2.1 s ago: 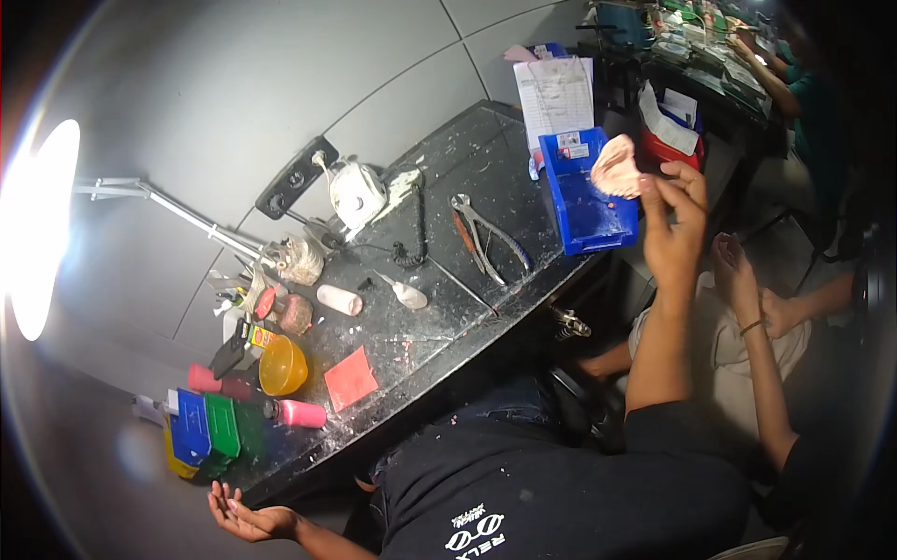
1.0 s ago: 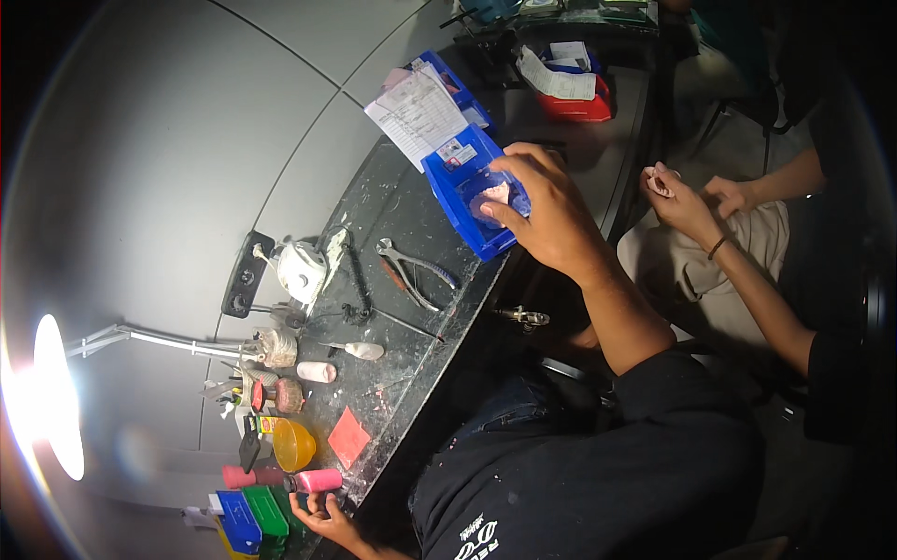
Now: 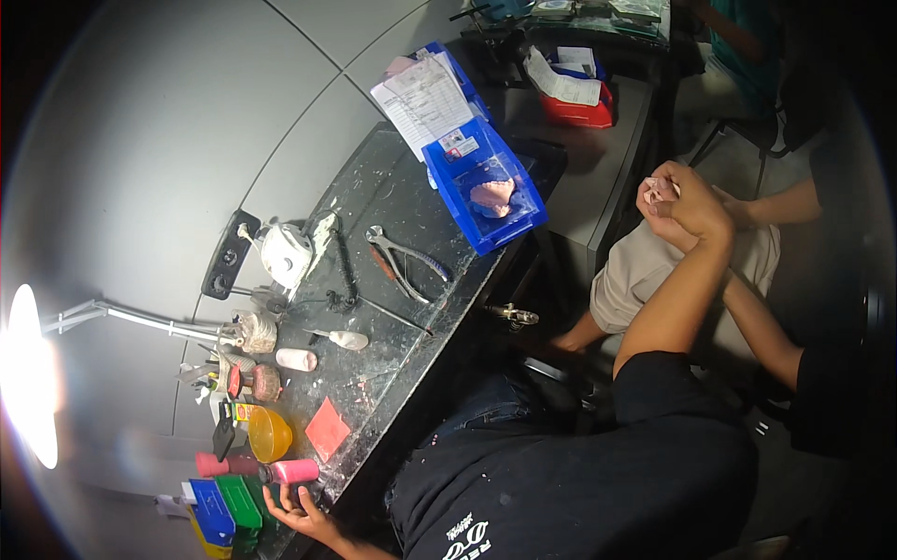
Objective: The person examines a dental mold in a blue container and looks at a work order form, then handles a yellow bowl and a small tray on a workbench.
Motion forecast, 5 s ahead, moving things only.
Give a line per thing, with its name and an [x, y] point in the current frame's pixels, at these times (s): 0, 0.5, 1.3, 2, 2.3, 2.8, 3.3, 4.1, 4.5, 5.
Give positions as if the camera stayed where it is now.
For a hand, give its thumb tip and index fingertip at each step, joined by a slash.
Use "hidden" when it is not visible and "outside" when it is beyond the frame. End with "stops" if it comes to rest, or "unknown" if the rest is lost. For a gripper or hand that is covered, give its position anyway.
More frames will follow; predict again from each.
pink bottle with black cap: [292, 472] [292, 472] [292, 472] [293, 468] [289, 473] [333, 505] [354, 512] outside outside outside
white squeeze bottle with black nozzle: [294, 360] [294, 360] [294, 360] [294, 360] [294, 360] [294, 360] [294, 360] [297, 339] [319, 481] outside
left hand: [299, 490]/[265, 486] [301, 488]/[266, 486] [309, 487]/[273, 485] [318, 475]/[293, 472] [317, 467]/[294, 466] [378, 491]/[353, 465] [391, 487]/[359, 478] [360, 542]/[350, 548] outside outside
right hand: [655, 201]/[666, 167] [634, 150]/[649, 125] [513, 132]/[516, 121] [633, 118]/[650, 117] [492, 190]/[509, 189] [353, 479]/[338, 444] [341, 478]/[370, 472] [313, 343]/[305, 330] [339, 500]/[319, 472] [433, 492]/[425, 459]

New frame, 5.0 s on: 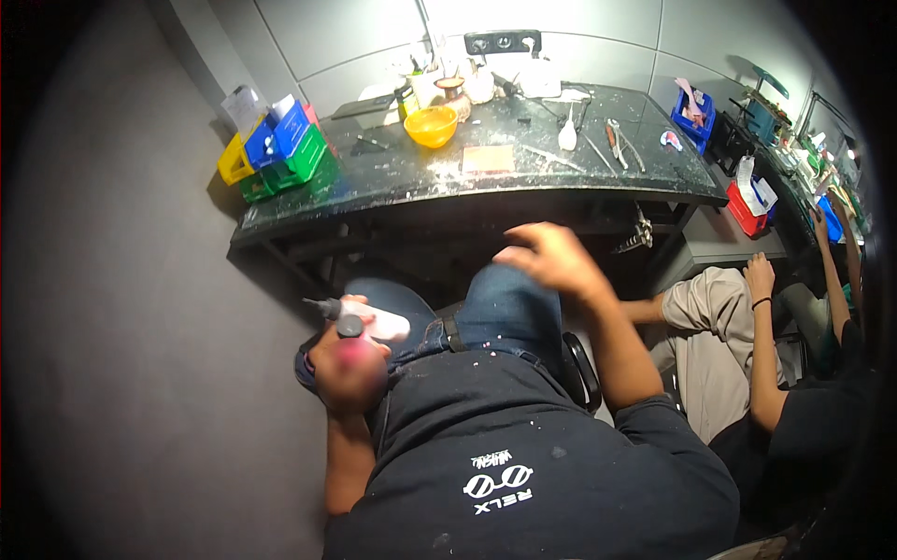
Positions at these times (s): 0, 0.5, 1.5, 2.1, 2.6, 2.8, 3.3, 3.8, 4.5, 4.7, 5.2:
pink bottle with black cap: [350, 344] [279, 363] [285, 358] [292, 356] [294, 353] [294, 353] [294, 356] [298, 355] [302, 348] [300, 350] [292, 356]
white squeeze bottle with black nozzle: [373, 322] [292, 339] [299, 339] [307, 335] [310, 334] [310, 334] [313, 335] [315, 335] [312, 334] [308, 337] [297, 346]
metal air blow gun: [641, 231] [644, 233] [602, 321] [584, 316] [605, 308] [634, 324] [632, 329] [625, 338] [555, 328] [447, 337] [450, 296]
left hand: [384, 356]/[371, 324] [298, 357]/[286, 332] [305, 351]/[289, 329] [314, 347]/[298, 326] [315, 348]/[300, 324] [316, 347]/[300, 325] [315, 348]/[300, 323] [320, 348]/[304, 326] [326, 344]/[312, 328] [322, 346]/[306, 329] [311, 349]/[297, 337]
right hand: [509, 267]/[523, 244] [639, 225]/[636, 233] [591, 336]/[596, 328] [575, 325]/[580, 318] [597, 322]/[601, 316] [621, 344]/[625, 338] [626, 349]/[633, 342] [618, 354]/[621, 343] [558, 339]/[555, 333] [470, 340]/[479, 330] [476, 298]/[492, 285]

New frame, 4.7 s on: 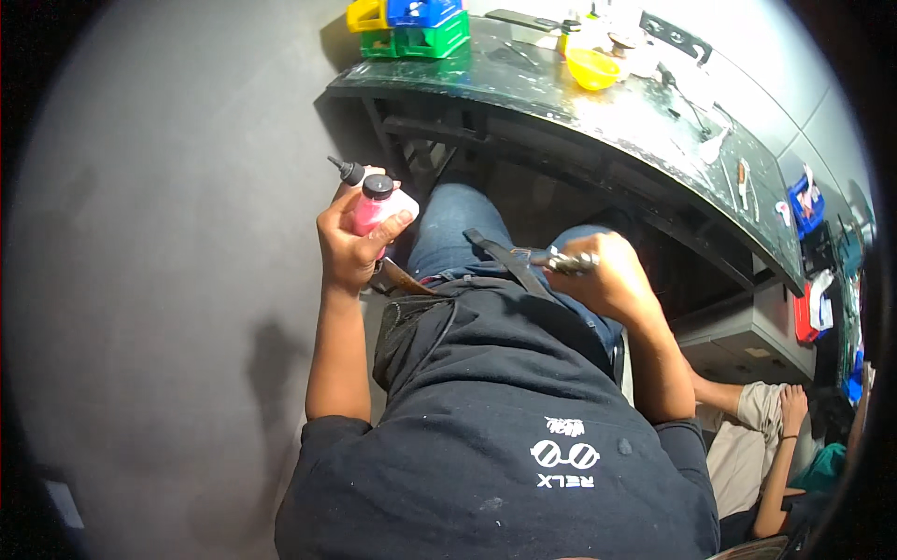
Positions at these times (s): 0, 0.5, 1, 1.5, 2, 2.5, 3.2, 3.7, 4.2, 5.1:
pink bottle with black cap: [373, 210] [357, 215] [376, 220] [369, 222] [365, 223] [368, 224] [352, 213] [346, 213] [359, 213] [364, 235]
white squeeze bottle with black nozzle: [392, 199] [373, 204] [376, 203] [378, 211] [373, 211] [372, 212] [373, 205] [370, 204] [381, 204] [381, 220]
metal air blow gun: [565, 260] [585, 226] [563, 234] [456, 259] [447, 255] [476, 235] [730, 264] [746, 308] [739, 278] hidden
small black nozzle cap: [673, 113] [673, 113] [673, 113] [673, 113] [673, 113] [673, 113] [673, 113] [673, 113] [673, 113] [651, 93]
left hand: [404, 215]/[392, 190] [387, 214]/[374, 197] [403, 220]/[392, 205] [397, 221]/[387, 206] [394, 220]/[382, 207] [393, 223]/[381, 202] [376, 211]/[364, 186] [367, 209]/[359, 186] [384, 210]/[375, 185] [387, 236]/[380, 220]
right hand: [557, 280]/[568, 274] [579, 242]/[598, 238] [549, 253]/[561, 248] [464, 267]/[478, 258] [458, 266]/[469, 254] [472, 252]/[479, 241] [712, 255]/[715, 257] [739, 290]/[741, 290] [736, 264]/[739, 270] [673, 107]/[674, 105]

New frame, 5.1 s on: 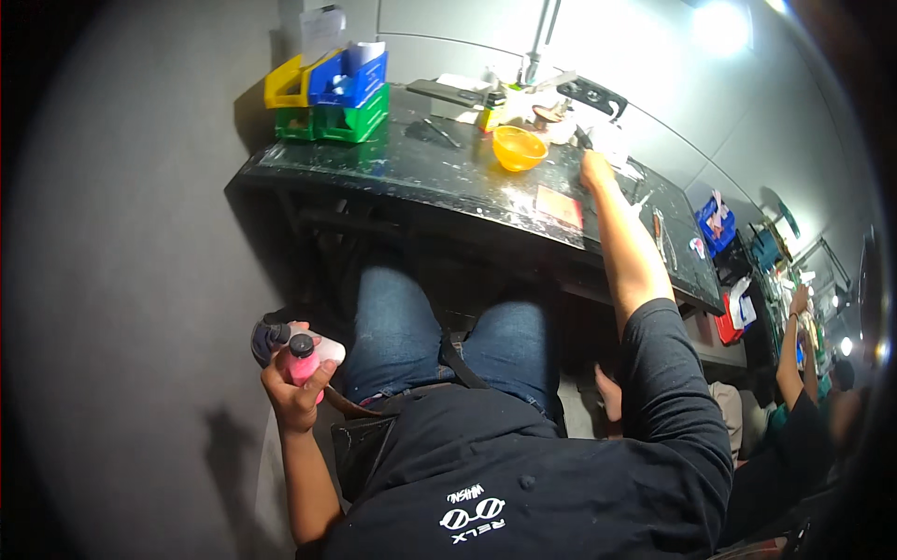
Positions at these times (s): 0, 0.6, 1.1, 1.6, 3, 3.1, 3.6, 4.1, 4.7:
pink bottle with black cap: [304, 364] [413, 320] [486, 347] [493, 367] [491, 367] [490, 366] [493, 379] [494, 368] [449, 343]
white squeeze bottle with black nozzle: [320, 346] [404, 287] [480, 317] [483, 334] [495, 333] [493, 332] [504, 344] [501, 337] [501, 278]
small black nozzle cap: [573, 163] [559, 152] [492, 279] hidden hidden hidden hidden hidden [446, 159]
left hand: [330, 365]/[317, 344] [446, 342]/[429, 308] [509, 364]/[499, 329] [498, 377]/[503, 351] [501, 374]/[496, 346] [501, 369]/[496, 346] [503, 391]/[509, 362] [507, 377]/[512, 347] [451, 372]/[499, 327]
right hand: [588, 166]/[588, 163] [574, 178]/[563, 163] [514, 293]/[515, 281] [509, 331]/[527, 328] [532, 340]/[545, 337] [528, 339]/[545, 338] [535, 349]/[554, 346] [533, 328]/[546, 338] [753, 323]/[734, 256]

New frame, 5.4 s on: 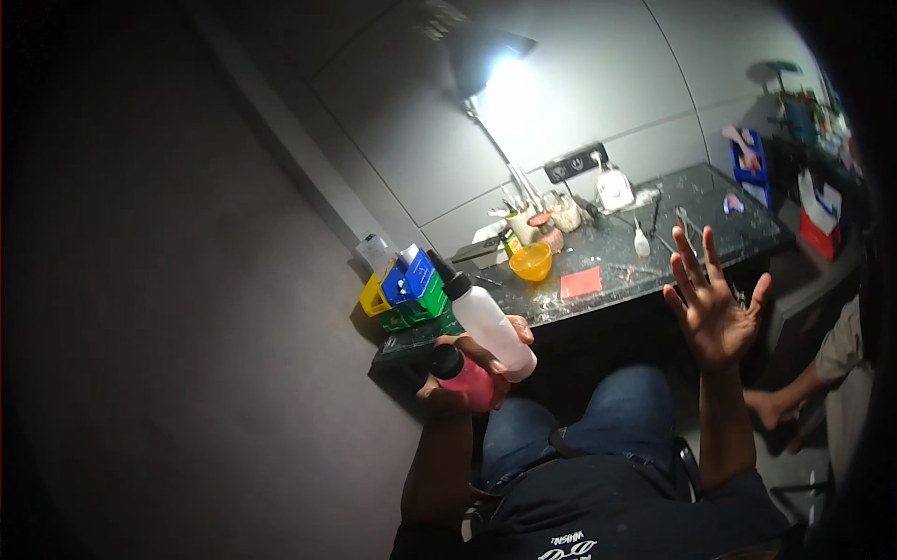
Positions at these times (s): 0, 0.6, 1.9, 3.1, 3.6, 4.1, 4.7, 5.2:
pink bottle with black cap: [464, 381] [559, 377] [496, 415] [563, 428] [519, 455] [553, 436] [547, 412] [560, 410]
white squeeze bottle with black nozzle: [489, 326] [585, 335] [503, 378] [558, 388] [550, 432] [569, 400] [573, 417] [586, 416]
small black nozzle cap: [437, 262] [554, 267] [482, 337] [561, 347] [558, 373] [575, 351] [567, 372] [579, 362]
small needle-tip dropper bottle: [642, 242] [642, 242] [651, 218] [574, 343] [572, 380] [592, 364] hidden hidden
left hand: [444, 405]/[498, 369] [554, 402]/[582, 379] [512, 433]/[523, 405] [573, 444]/[573, 418] [516, 487]/[546, 466] [568, 459]/[575, 438] [556, 414]/[556, 383] [587, 409]/[575, 380]
right hand: [768, 271]/[703, 226] [757, 287]/[702, 252] [645, 231]/[658, 220] [551, 358]/[550, 366] [559, 411]/[552, 404] [570, 380]/[567, 380] [563, 402]/[560, 385] [581, 379]/[585, 369]

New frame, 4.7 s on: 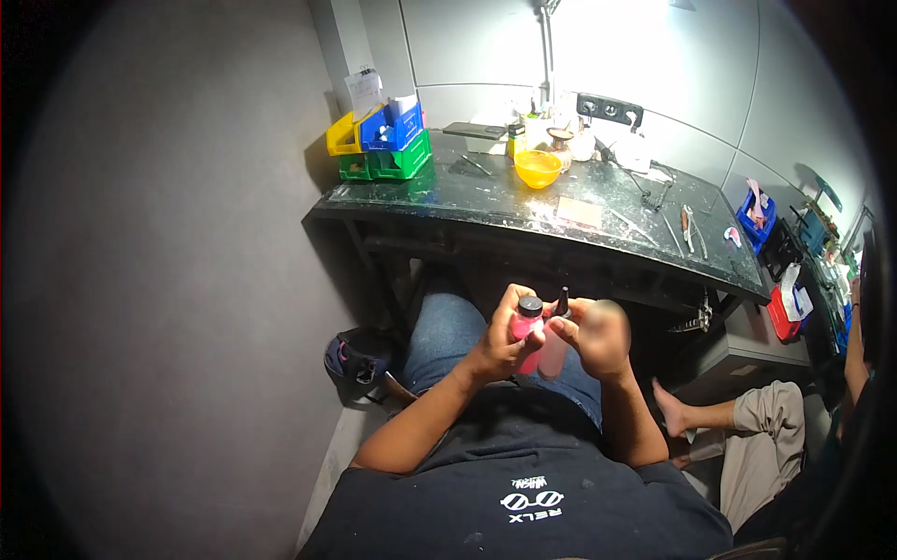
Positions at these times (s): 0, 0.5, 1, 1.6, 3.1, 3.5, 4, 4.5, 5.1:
pink bottle with black cap: [527, 330] [542, 333] [531, 324] [498, 315] [496, 255] [506, 180] [509, 76] [428, 33] hidden
white squeeze bottle with black nozzle: [554, 346] [566, 350] [561, 333] [527, 302] [522, 241] [528, 171] [535, 69] [456, 30] [413, 25]
small black nozzle cap: [563, 297] [578, 292] [563, 278] [506, 260] [516, 225] [530, 166] [538, 66] hidden hidden
small needle-tip dropper bottle: hidden hidden [597, 316] [556, 320] [522, 259] [527, 181] hidden hidden hidden
left hand: [543, 337]/[541, 303] [575, 344]/[563, 307] [565, 330]/[551, 301] [531, 303]/[511, 283] [530, 258]/[521, 234] [538, 183]/[529, 163] [543, 73]/[535, 68] [461, 33]/[461, 28] [390, 33]/[433, 19]
right hand: [549, 327]/[549, 307] [574, 310]/[578, 302] [586, 315]/[583, 292] [532, 318]/[553, 302] [520, 264]/[541, 216] [525, 187]/[543, 164] [544, 71]/[552, 76] [524, 56]/[542, 60] [441, 222]/[507, 251]

